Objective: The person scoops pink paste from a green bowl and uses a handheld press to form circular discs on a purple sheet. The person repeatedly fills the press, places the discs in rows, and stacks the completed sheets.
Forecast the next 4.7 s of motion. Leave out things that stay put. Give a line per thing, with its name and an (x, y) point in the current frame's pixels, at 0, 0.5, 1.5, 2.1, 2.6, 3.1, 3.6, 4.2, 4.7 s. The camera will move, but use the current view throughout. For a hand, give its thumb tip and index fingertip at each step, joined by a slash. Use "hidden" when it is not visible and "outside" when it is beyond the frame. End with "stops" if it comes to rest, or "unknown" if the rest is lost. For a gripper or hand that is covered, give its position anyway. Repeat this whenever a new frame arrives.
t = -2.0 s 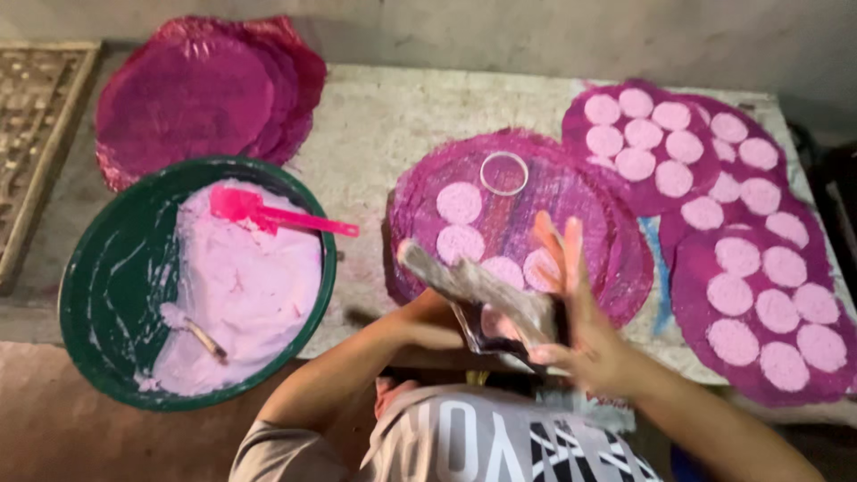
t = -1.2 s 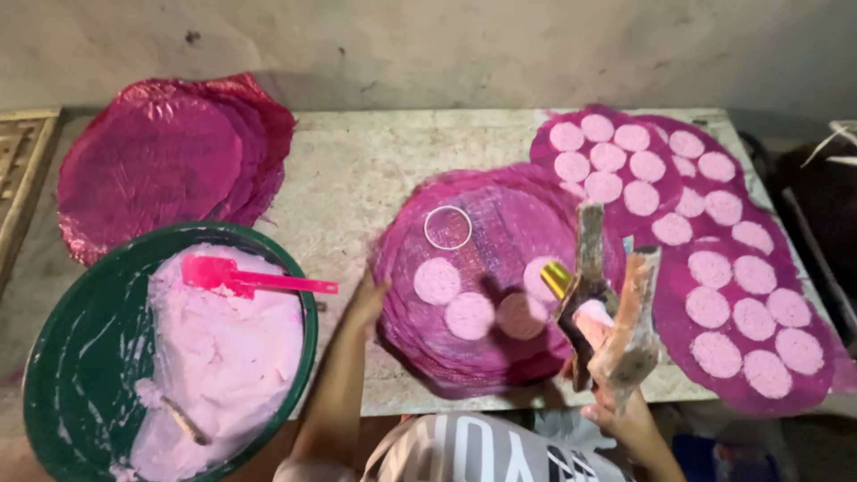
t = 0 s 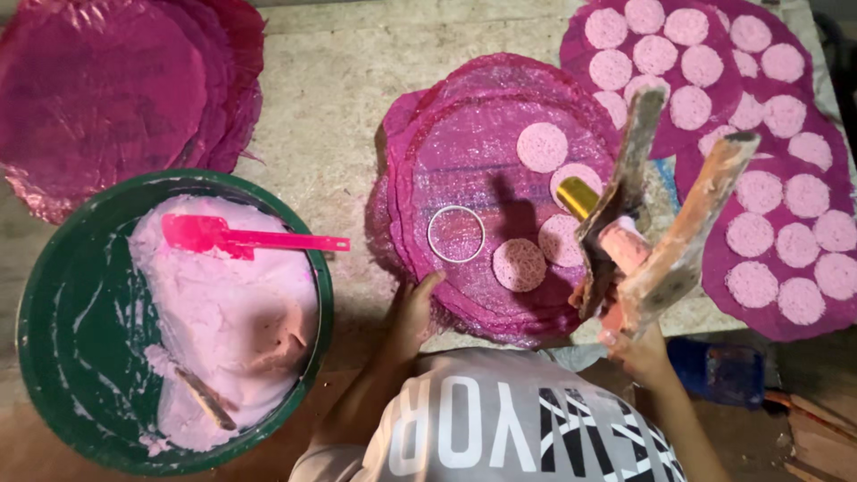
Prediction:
wooden press with brass nozzle: (632, 238) (643, 244) (512, 273) (495, 211) (493, 212) (465, 207) (481, 199) (566, 178) (763, 240)
white ring mold: (457, 234) (457, 234) (457, 234) (457, 234) (457, 234) (457, 234) (457, 234) (478, 233) (536, 191)
left hand: (439, 274)/(434, 257) (448, 270)/(450, 251) (399, 190)/(465, 153) (376, 159)/(385, 142) (385, 160)/(400, 151) (357, 145)/(374, 140) (374, 137)/(392, 131) (476, 259)/(466, 188) (528, 226)/(531, 148)
right hand: (603, 332)/(605, 297) (612, 336)/(605, 280) (586, 292)/(545, 329) (550, 203)/(560, 260) (540, 206)/(568, 264) (514, 214)/(536, 262) (530, 201)/(549, 245) (649, 241)/(572, 221) (802, 323)/(712, 260)

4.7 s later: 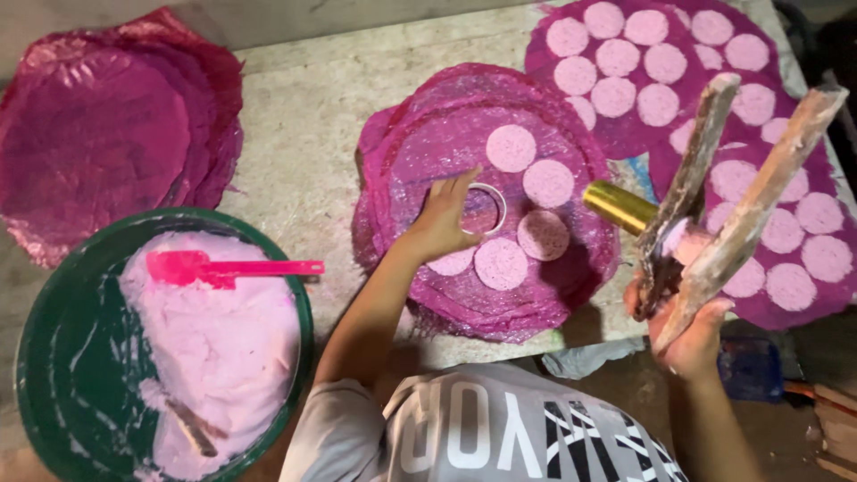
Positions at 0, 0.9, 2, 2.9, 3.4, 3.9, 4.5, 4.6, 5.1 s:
wooden press with brass nozzle: (694, 234) (500, 184) (490, 182) (519, 167) (701, 217) (724, 230) (406, 463) outside outside
white ring mold: (478, 209) (482, 215) (482, 215) (485, 213) (482, 196) (438, 196) (426, 195) stops
left hand: (481, 242)/(474, 167) (382, 129)/(414, 136) (400, 133)/(415, 143) (470, 203)/(467, 167) (503, 226)/(465, 163) (454, 229)/(445, 218) (456, 475)/(464, 436) outside/(416, 466) outside
right hand: (735, 313)/(655, 258) (550, 184)/(575, 237) (532, 179)/(561, 221) (584, 211)/(556, 228) (717, 274)/(657, 282) (737, 292)/(675, 287) outside/(494, 411) outside/(426, 433) outside

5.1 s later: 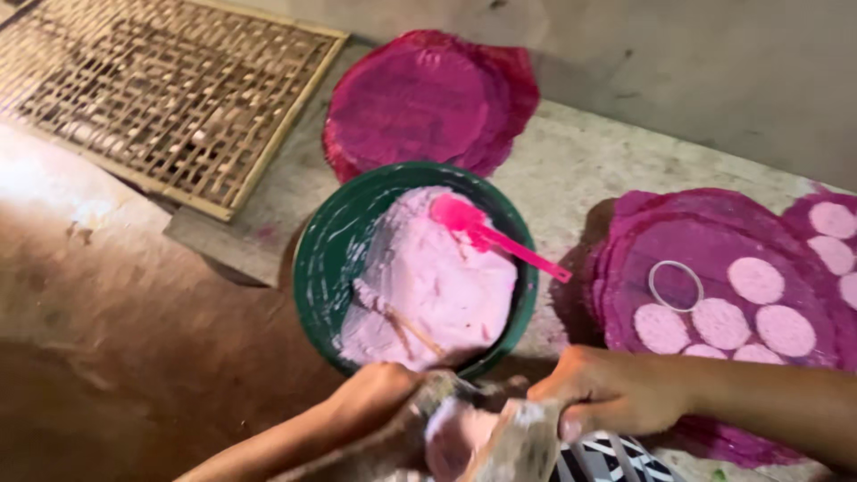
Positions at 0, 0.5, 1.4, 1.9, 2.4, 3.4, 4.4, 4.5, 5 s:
wooden press with brass nozzle: (462, 435) (308, 257) (267, 263) (260, 253) (337, 251) (327, 255) (284, 234) (282, 233) (333, 268)
wooden-handled knife: (404, 325) (404, 325) (416, 312) (423, 304) (437, 211) (429, 250) (429, 228) (408, 248) (448, 251)
left hand: (430, 415)/(445, 395) (306, 305)/(315, 287) (296, 269)/(277, 254) (291, 262)/(265, 235) (351, 266)/(332, 214) (353, 274)/(346, 244) (312, 264)/(304, 244) (315, 265)/(307, 244) (347, 277)/(337, 237)
right hand: (565, 438)/(556, 429) (393, 214)/(371, 168) (397, 256)/(395, 254) (414, 315)/(393, 312) (434, 220)/(423, 211) (422, 269)/(410, 257) (438, 252)/(407, 236) (421, 249)/(392, 233) (381, 277)/(369, 261)

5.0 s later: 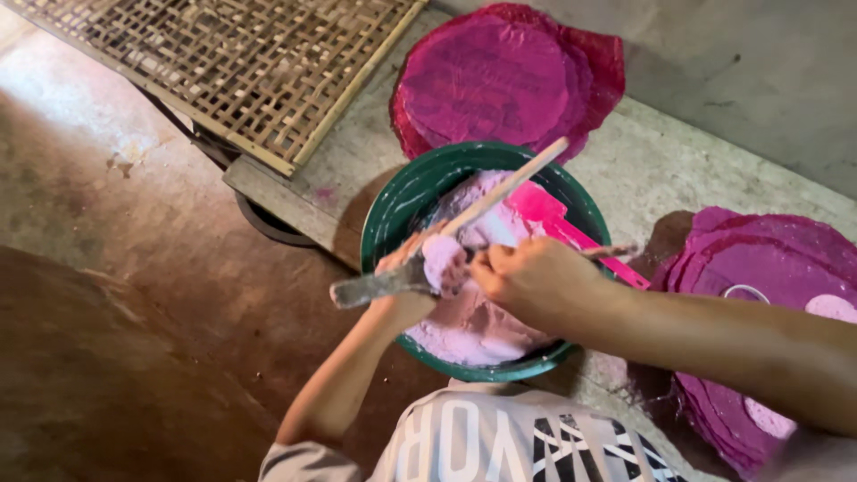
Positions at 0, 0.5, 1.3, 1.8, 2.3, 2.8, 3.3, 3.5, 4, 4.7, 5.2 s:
wooden press with brass nozzle: (435, 254) (434, 243) (391, 198) (333, 157) (714, 364) outside outside outside outside outside (817, 369)
wooden-handled knife: (562, 257) (554, 264) (488, 228) (467, 292) (457, 308) stops
round purple sheet with pink discs: (783, 355) (783, 355) (783, 355) (783, 355) (783, 355) (783, 355) (786, 382) (757, 367) (772, 370) (777, 376) (777, 376)
stack of round purple sheets: (770, 341) (770, 341) (770, 341) (770, 341) (770, 341) (770, 341) (779, 376) (752, 364) (752, 361) (761, 366) (761, 366)
left hand: (448, 266)/(443, 222) (450, 264)/(440, 215) (411, 210)/(380, 174) (369, 198)/(353, 169) (621, 388)/(644, 346) outside (750, 327)/(752, 278) (695, 312)/(683, 278) (725, 401)/(712, 326) (769, 267)/(794, 265) (723, 265)/(740, 265)
right hand: (507, 275)/(493, 256) (501, 277)/(489, 252) (515, 267)/(492, 230) (495, 319)/(474, 277) outside/(853, 272) outside outside outside outside outside outside

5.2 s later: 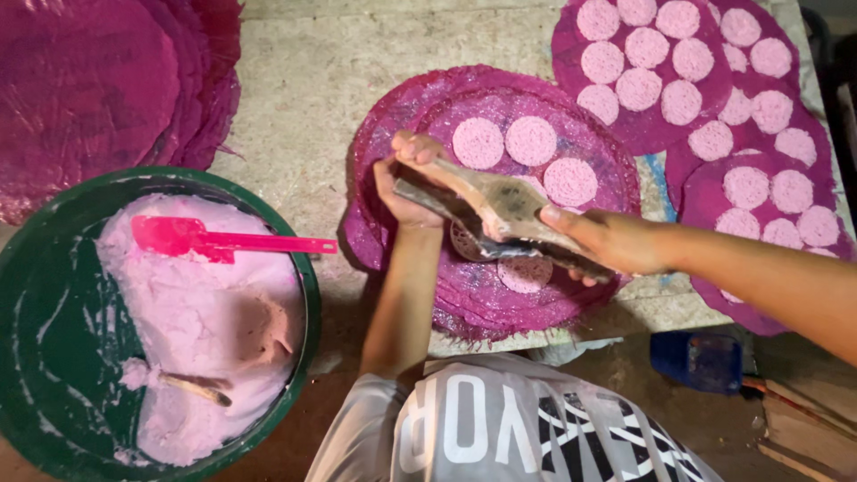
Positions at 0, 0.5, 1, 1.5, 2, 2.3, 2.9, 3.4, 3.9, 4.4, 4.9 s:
wooden press with brass nozzle: (498, 214) (474, 198) (485, 193) (484, 195) (641, 217) (701, 242) (492, 196) (441, 179) (434, 155) (449, 146) (459, 139)
white ring mold: (475, 238) (475, 238) (475, 238) (475, 238) (490, 237) (456, 182) (450, 191) (444, 199) stops
left hand: (382, 161)/(396, 150) (363, 131)/(381, 126) (381, 129)/(399, 120) (387, 136)/(413, 115) (490, 270)/(482, 187) (465, 217)/(438, 136) (342, 104)/(404, 108) (311, 131)/(343, 138) (300, 98)/(339, 112) (335, 85)/(369, 99) (359, 104)/(402, 102)
right hand: (551, 211)/(573, 272) (528, 209)/(547, 252) (541, 200)/(561, 253) (545, 229)/(530, 244) (679, 288)/(605, 266) (734, 317)/(659, 264) (547, 191)/(534, 223) (486, 169)/(513, 207) (482, 156)/(494, 183) (504, 145)/(521, 177) (520, 149)/(524, 177)

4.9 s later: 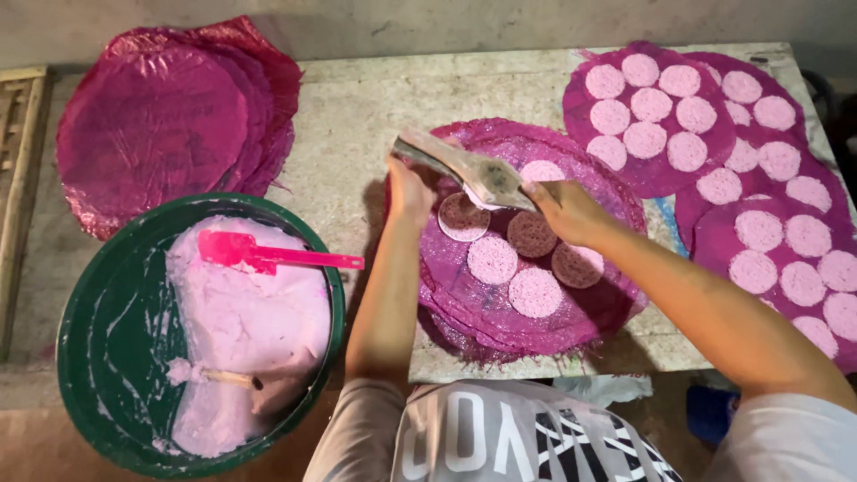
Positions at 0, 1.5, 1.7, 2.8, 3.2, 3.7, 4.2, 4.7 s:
wooden press with brass nozzle: (475, 177) (648, 216) (530, 155) (335, 185) stops
white ring mold: (463, 217) (445, 218) (425, 291) (400, 312) (380, 318) (359, 323) stops
round purple sheet with pink discs: (525, 234) (525, 234) (525, 234) (525, 234) (542, 231) (535, 233) (540, 243) (732, 234)
left hand: (392, 148)/(428, 147) (468, 257)/(431, 195) (452, 324)/(418, 271) (440, 298)/(432, 271) (451, 246)/(439, 217) (451, 237)/(440, 224) (461, 229)/(453, 226) (667, 165)/(656, 159)
right hand: (527, 184)/(534, 211) (658, 274)/(629, 274) (549, 227)/(557, 201) (558, 151)/(555, 122) (641, 205)/(640, 203) (633, 203)/(641, 196) (638, 201)/(646, 196) outside

